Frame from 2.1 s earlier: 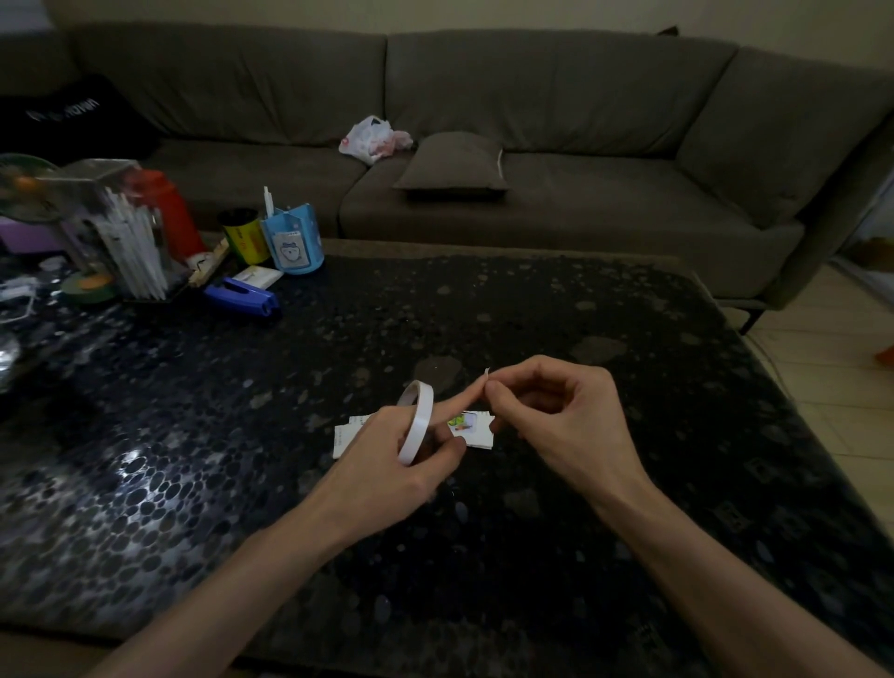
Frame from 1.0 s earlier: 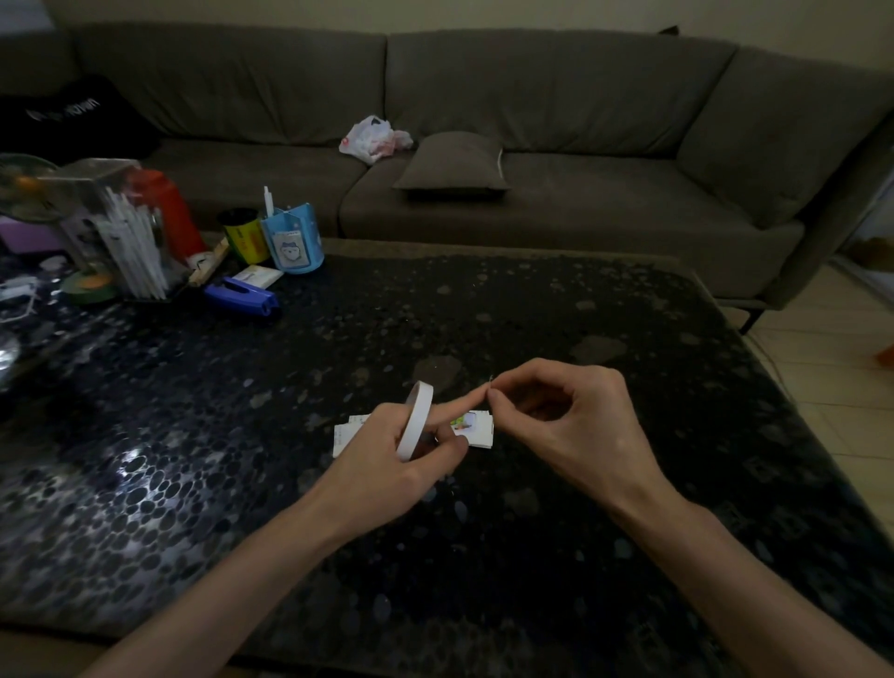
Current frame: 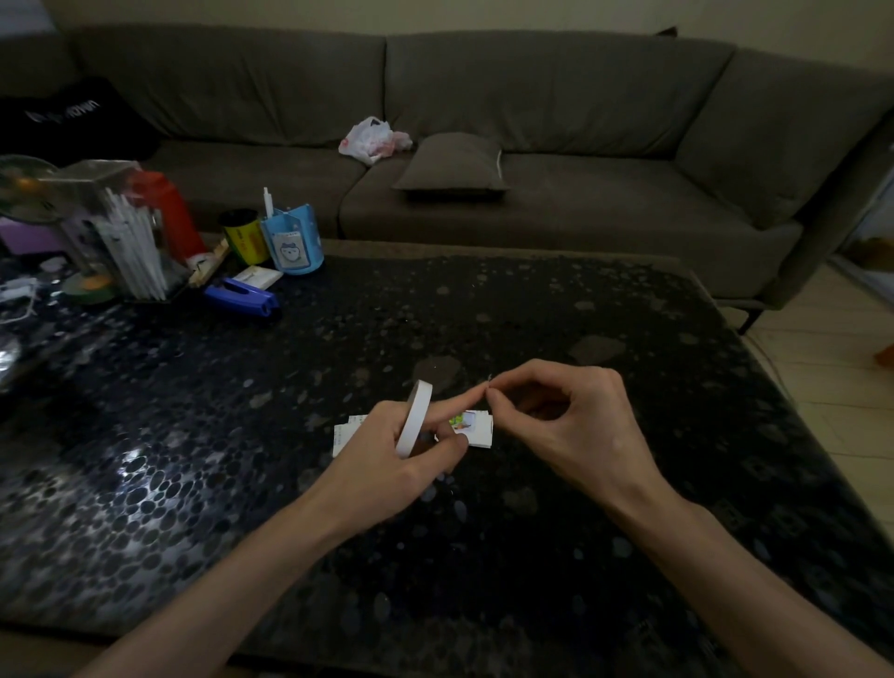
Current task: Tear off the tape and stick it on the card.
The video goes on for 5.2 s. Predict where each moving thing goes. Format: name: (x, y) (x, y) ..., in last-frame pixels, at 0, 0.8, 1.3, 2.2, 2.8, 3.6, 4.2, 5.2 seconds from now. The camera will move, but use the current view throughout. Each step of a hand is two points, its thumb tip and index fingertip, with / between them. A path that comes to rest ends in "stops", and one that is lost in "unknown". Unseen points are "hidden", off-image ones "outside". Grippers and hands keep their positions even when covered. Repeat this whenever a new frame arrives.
white tape roll: (413, 418) (413, 417) (414, 417) (418, 417) (414, 417) (411, 414) (415, 416) (395, 400)
left hand: (460, 433)/(486, 391) (460, 430)/(492, 397) (459, 431)/(488, 390) (470, 431)/(499, 374) (468, 433)/(497, 380) (464, 428)/(488, 374) (469, 428)/(497, 374) (450, 404)/(481, 369)
right hand: (495, 403)/(483, 383) (496, 398)/(487, 383) (496, 398)/(485, 383) (496, 397)/(496, 388) (494, 394)/(490, 378) (492, 383)/(490, 374) (496, 385)/(492, 374) (502, 385)/(506, 378)

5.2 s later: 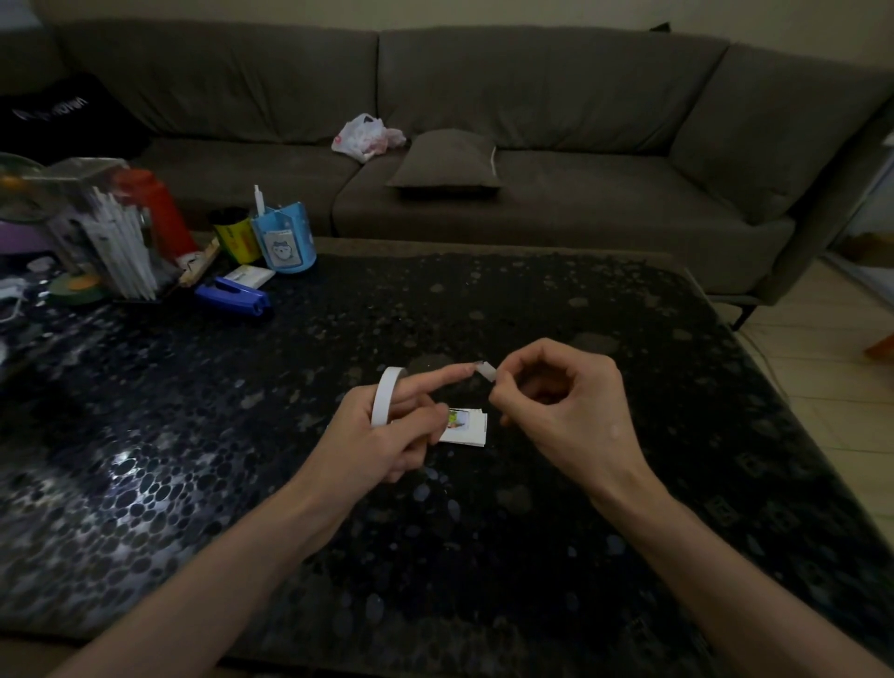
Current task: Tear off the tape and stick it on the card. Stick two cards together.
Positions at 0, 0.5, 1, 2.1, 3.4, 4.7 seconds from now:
white tape roll: (386, 400) (380, 397) (383, 400) (355, 403) (363, 418) (373, 429)
small piece of clear tape: (472, 368) (465, 364) (460, 372) (433, 382) (440, 406) (444, 419)
white tape backing scrap: (486, 370) (488, 372) (561, 426) (560, 426) (560, 426) hidden
card with green cartoon picture: (462, 426) (462, 426) (462, 426) (454, 426) (455, 491) (462, 487)
left hand: (441, 403)/(472, 368) (439, 399)/(461, 364) (434, 402)/(460, 370) (401, 406)/(431, 382) (410, 424)/(439, 408) (419, 427)/(440, 422)
right hand: (494, 383)/(497, 377) (496, 383)/(500, 379) (575, 428)/(566, 415) (454, 435)/(454, 398) (458, 477)/(462, 483) (455, 429)/(446, 419)

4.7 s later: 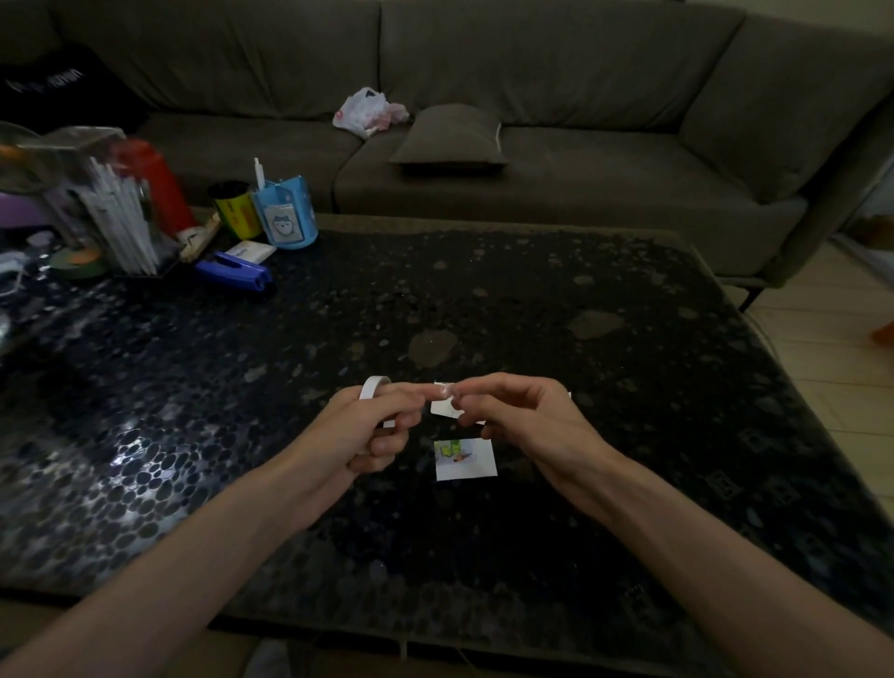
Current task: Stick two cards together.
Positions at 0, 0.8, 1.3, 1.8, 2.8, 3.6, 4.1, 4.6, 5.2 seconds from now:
white tape roll: (376, 398) (373, 414) (363, 457) (374, 457) (377, 457) (387, 458) stops
small piece of clear tape: (447, 390) (465, 398) (461, 434) (459, 454) stops
left hand: (422, 396)/(443, 393) (422, 425)/(420, 379) (418, 495)/(441, 429) (434, 502)/(454, 440) (431, 498)/(459, 437) (438, 502)/(459, 451) (439, 500)/(465, 444) (438, 496)/(467, 440) (443, 496)/(462, 446)
right hand: (457, 400)/(449, 390) (477, 397)/(472, 396) (473, 427)/(466, 442) (468, 446)/(464, 457) stops

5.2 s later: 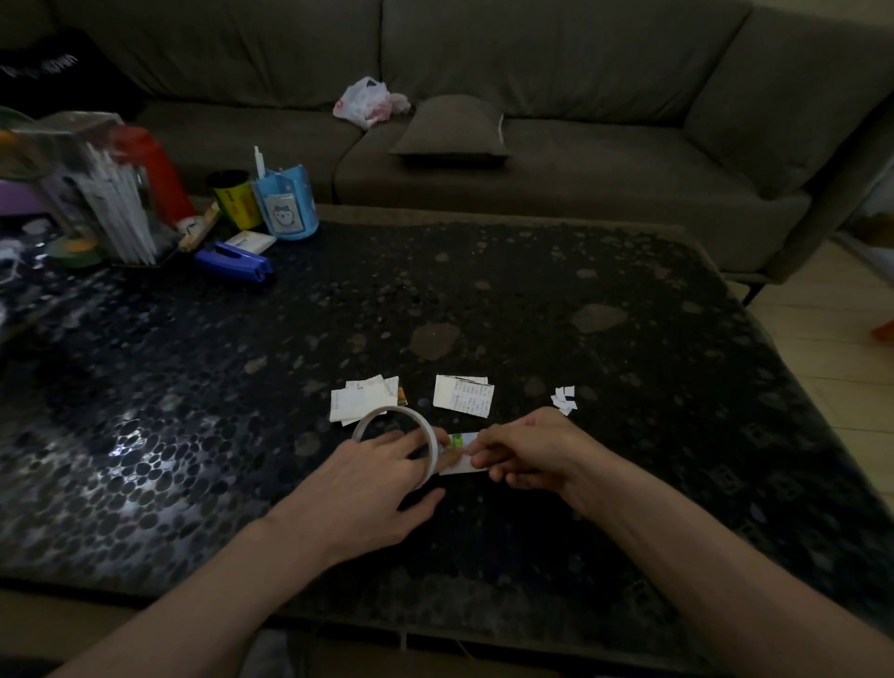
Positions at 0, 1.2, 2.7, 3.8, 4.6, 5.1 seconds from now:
white tape roll: (395, 447) (393, 449) (382, 447) (386, 434) (363, 398) (374, 404)
card with green cartoon picture: (465, 454) (467, 455) (469, 453) (456, 472) stops
white card with printed text: (462, 396) (462, 396) (462, 396) (457, 393) (442, 402) (451, 430)
left hand: (446, 488)/(466, 438) (458, 497)/(473, 433) (432, 482)/(458, 440) (440, 467)/(446, 455) (416, 387)/(420, 416) (436, 427)/(424, 432)
right hand: (476, 440)/(470, 451) (461, 440)/(479, 436) (478, 431)/(490, 421) (463, 407)/(469, 390) (469, 428)/(466, 413) (466, 407)/(461, 393)

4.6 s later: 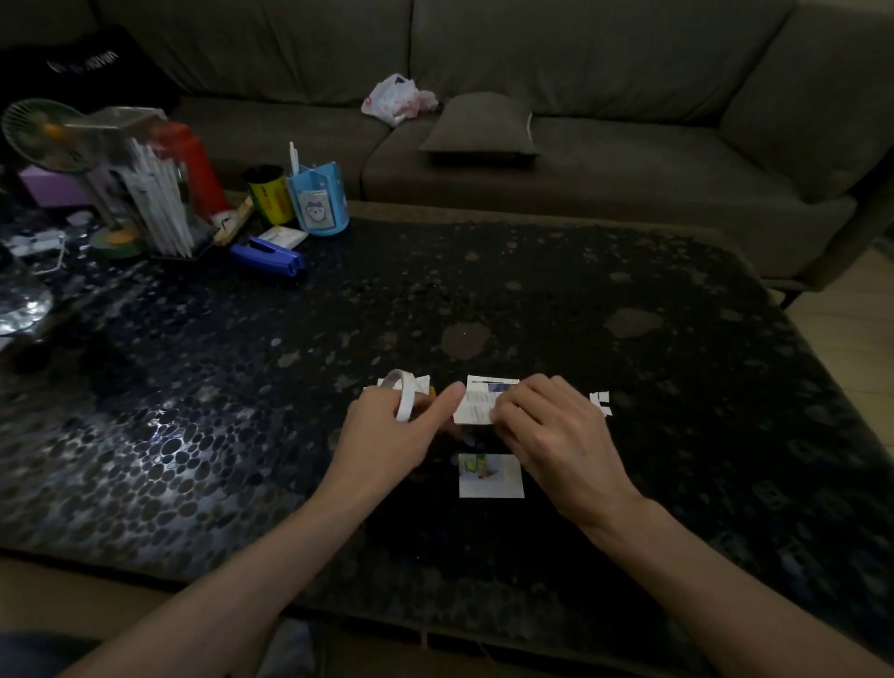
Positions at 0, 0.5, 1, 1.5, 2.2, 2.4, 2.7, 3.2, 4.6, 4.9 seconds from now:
white tape roll: (400, 397) (409, 403) (404, 402) (382, 440) (387, 448) (390, 450) (395, 450) (397, 455) (403, 450) (417, 436)
white card with printed text: (479, 404) (487, 433) (512, 444) (497, 463) (492, 473) stops
left hand: (453, 388)/(456, 417) (470, 429)/(459, 433) (431, 392)/(448, 399) (436, 490)/(453, 438) (439, 499)/(465, 462) (441, 498)/(469, 462) (449, 505)/(471, 457) (451, 503)/(478, 460) (458, 497)/(478, 466) (479, 481)/(473, 464)
right hand: (504, 431)/(501, 416) (502, 410)/(498, 395) (523, 420)/(522, 416) (512, 441)/(515, 433) (504, 450)/(510, 443) (503, 451)/(508, 445) (502, 453)/(508, 446) (504, 451)/(507, 442) (500, 459)/(511, 424) (494, 476)/(499, 437)

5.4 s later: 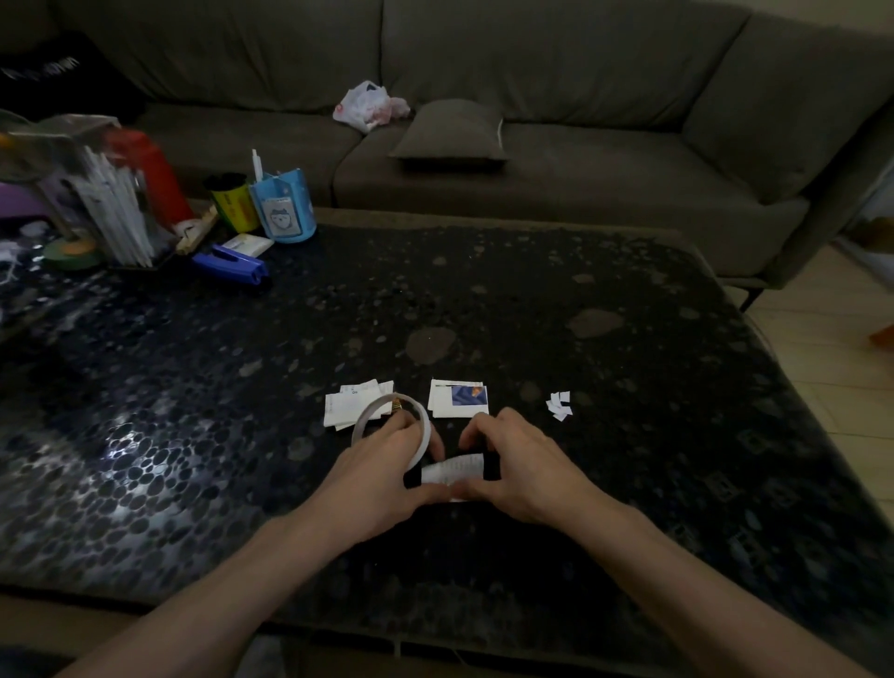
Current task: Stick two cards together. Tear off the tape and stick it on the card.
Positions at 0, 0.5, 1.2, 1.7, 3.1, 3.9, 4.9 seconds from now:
white tape roll: (391, 432) (391, 408) (392, 391) (390, 389) (263, 384) (380, 389) (441, 385)
white card with printed text: (453, 472) (458, 419) (454, 395) (447, 395) (408, 385) hidden (362, 395)
left hand: (461, 490)/(443, 459) (435, 415)/(443, 422) (438, 385)/(442, 392) (440, 384)/(444, 390) (304, 389)/(319, 379) (396, 404)/(398, 427) (456, 400)/(468, 424)
right hand: (449, 483)/(457, 435) (451, 417)/(451, 406) (458, 385)/(455, 383) (458, 386)/(456, 389) (427, 376)/(430, 374) (412, 388)/(407, 344) (467, 394)/(468, 382)

